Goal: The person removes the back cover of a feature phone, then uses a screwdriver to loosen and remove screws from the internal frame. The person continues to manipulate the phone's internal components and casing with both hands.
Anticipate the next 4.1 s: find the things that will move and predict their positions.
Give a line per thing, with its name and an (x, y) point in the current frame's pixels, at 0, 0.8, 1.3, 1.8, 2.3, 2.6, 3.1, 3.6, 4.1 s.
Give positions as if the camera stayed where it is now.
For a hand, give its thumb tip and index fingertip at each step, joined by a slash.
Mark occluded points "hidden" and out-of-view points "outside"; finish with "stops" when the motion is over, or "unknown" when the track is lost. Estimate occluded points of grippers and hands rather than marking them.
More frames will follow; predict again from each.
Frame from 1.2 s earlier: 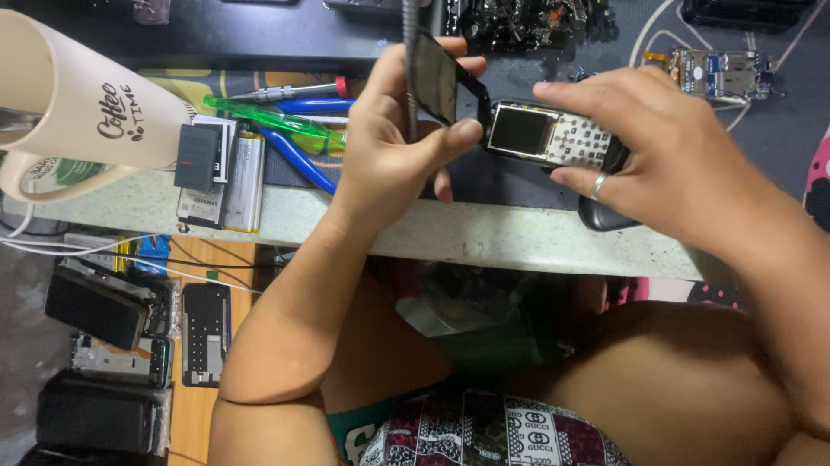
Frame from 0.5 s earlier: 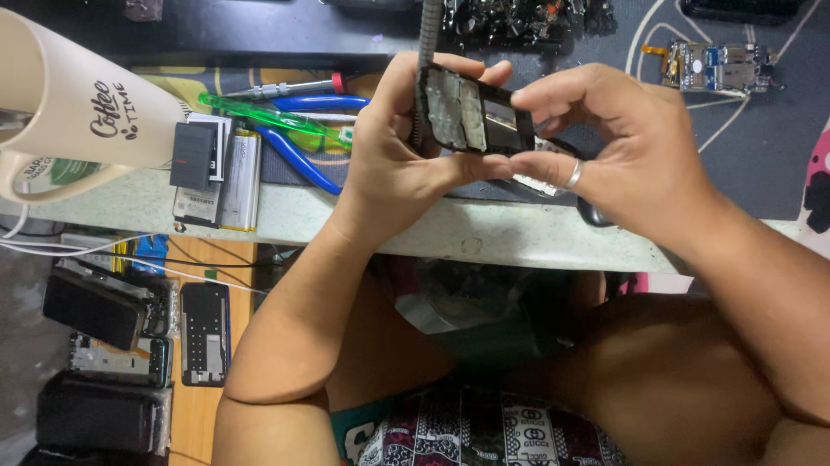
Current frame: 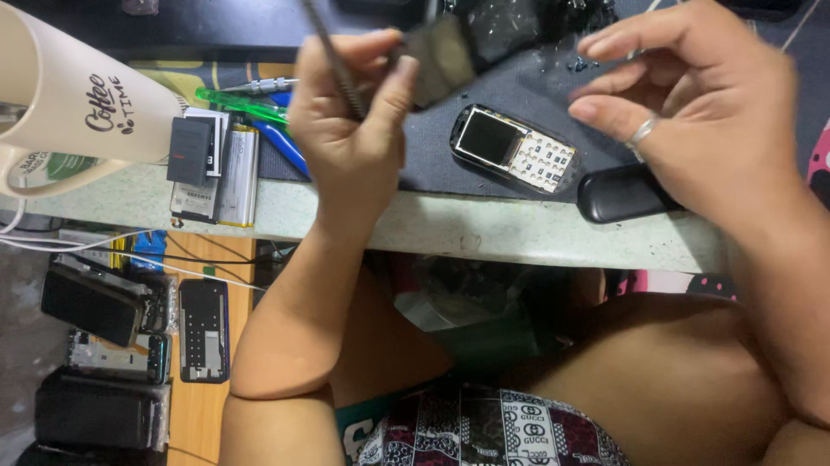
feature phone body with white keypad: (515, 149) (597, 91) (525, 122) (526, 129) (516, 82) (505, 85) (515, 94) (627, 27) (629, 38)
black phone front casing: (469, 49) (445, 105) stops
silver metal screwdriver: (335, 62) (479, 92) (485, 96) (495, 110) (528, 232) (534, 191) (431, 141) (526, 125) (518, 178)
small phone LCD screen: (489, 137) (570, 67) (485, 91) (498, 95) (519, 113) (505, 127) (453, 101) (481, 100) (488, 130)
left hand: (413, 69)/(393, 53) (472, 104)/(464, 65) (499, 125)/(468, 56) (493, 122)/(468, 78) (487, 143)/(512, 114) (479, 128)/(488, 103) (451, 114)/(457, 99) (468, 104)/(476, 86) (486, 167)/(478, 132)
right hand: (571, 122)/(588, 68) (571, 135)/(581, 109) (513, 159)/(519, 116) (508, 156)/(507, 115) (514, 130)/(515, 95) (513, 139)/(509, 113) (512, 130)/(526, 125) (622, 36)/(621, 14) (624, 44)/(627, 16)

